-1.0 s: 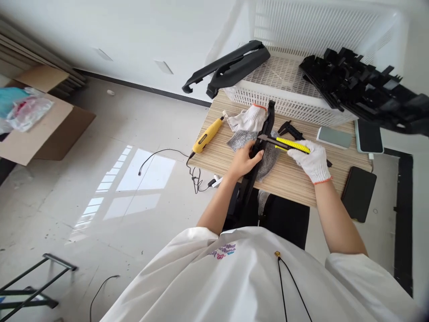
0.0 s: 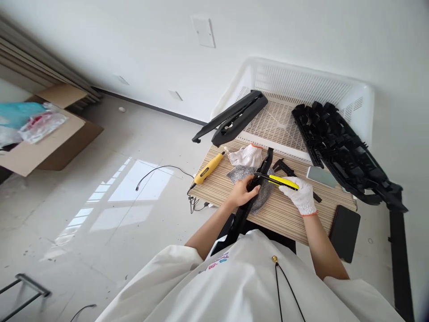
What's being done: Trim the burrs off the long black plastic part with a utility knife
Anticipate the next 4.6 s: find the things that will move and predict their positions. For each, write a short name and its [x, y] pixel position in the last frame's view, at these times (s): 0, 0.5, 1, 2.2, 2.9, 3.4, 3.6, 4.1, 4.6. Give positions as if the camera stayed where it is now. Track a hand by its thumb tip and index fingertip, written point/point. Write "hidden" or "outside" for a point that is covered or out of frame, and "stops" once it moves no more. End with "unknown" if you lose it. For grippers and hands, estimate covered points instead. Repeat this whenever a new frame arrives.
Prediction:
long black plastic part: [250, 196] [250, 194] [249, 196] [249, 198] [246, 202] [243, 204] [239, 203] stops
yellow and black utility knife: [278, 180] [279, 177] [278, 181] [280, 184] [276, 186] [272, 190] [270, 192] [269, 192] [265, 189]
left hand: [259, 186]/[257, 182] [260, 185]/[258, 182] [259, 184]/[257, 181] [260, 186]/[256, 182] [258, 186]/[252, 185] [257, 187]/[249, 186] [253, 189]/[245, 182] stops
right hand: [279, 185]/[280, 179] [280, 184]/[281, 178] [280, 189]/[281, 182] [281, 192]/[282, 188] [278, 195]/[279, 186] [273, 201]/[273, 185] [271, 201]/[271, 185] [269, 201]/[267, 185] [265, 198]/[264, 183]

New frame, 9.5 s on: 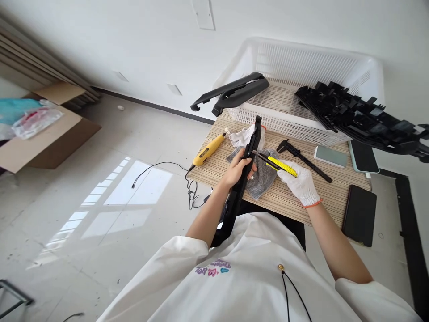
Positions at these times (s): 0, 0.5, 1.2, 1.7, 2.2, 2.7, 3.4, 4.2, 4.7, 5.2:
right hand: [277, 171]/[276, 161] [276, 172]/[275, 172] [274, 170]/[274, 177] [274, 170]/[275, 176] [274, 169]/[273, 178] [276, 168]/[275, 176] [281, 171]/[279, 178] [282, 171]/[283, 175] [283, 168]/[283, 175] [278, 166]/[282, 169]

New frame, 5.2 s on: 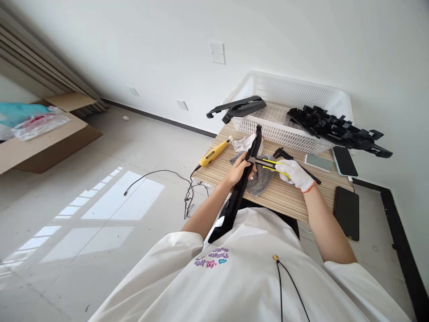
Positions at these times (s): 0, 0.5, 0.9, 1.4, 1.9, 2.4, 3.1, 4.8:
long black plastic part: [241, 182] [242, 182] [241, 184] [241, 188] [240, 190] [241, 189] [242, 182] [271, 104]
yellow and black utility knife: [269, 165] [274, 159] [271, 160] [270, 165] [268, 171] [271, 174] [269, 174] [308, 152]
left hand: [251, 165]/[251, 160] [252, 165]/[251, 162] [254, 166]/[251, 162] [255, 170]/[251, 164] [256, 173]/[249, 168] [256, 173]/[251, 167] [254, 174]/[248, 170] [284, 99]/[275, 95]
right hand: [275, 167]/[278, 171] [278, 162]/[278, 166] [275, 165]/[278, 167] [274, 170]/[277, 173] [273, 176]/[277, 180] [275, 177]/[276, 182] [274, 175]/[275, 179] [302, 163]/[309, 147]

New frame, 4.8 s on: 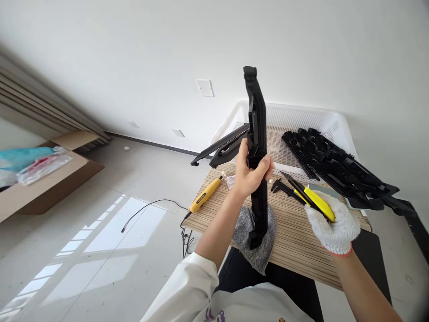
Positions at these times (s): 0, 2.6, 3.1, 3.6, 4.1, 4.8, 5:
long black plastic part: [257, 157] [298, 156] [279, 158] [269, 169] [270, 216] [279, 228] [281, 224]
yellow and black utility knife: [310, 197] [314, 203] [300, 205] [312, 223] [309, 242] [303, 274] [299, 265]
left hand: [271, 154]/[261, 145] [298, 208]/[291, 191] [283, 183]/[283, 175] [278, 187]/[280, 180] [282, 224]/[277, 230] [283, 233]/[279, 231] [290, 241]/[287, 234]
right hand: [305, 210]/[310, 192] [312, 214]/[309, 198] [296, 215]/[299, 202] [305, 234]/[309, 218] unknown

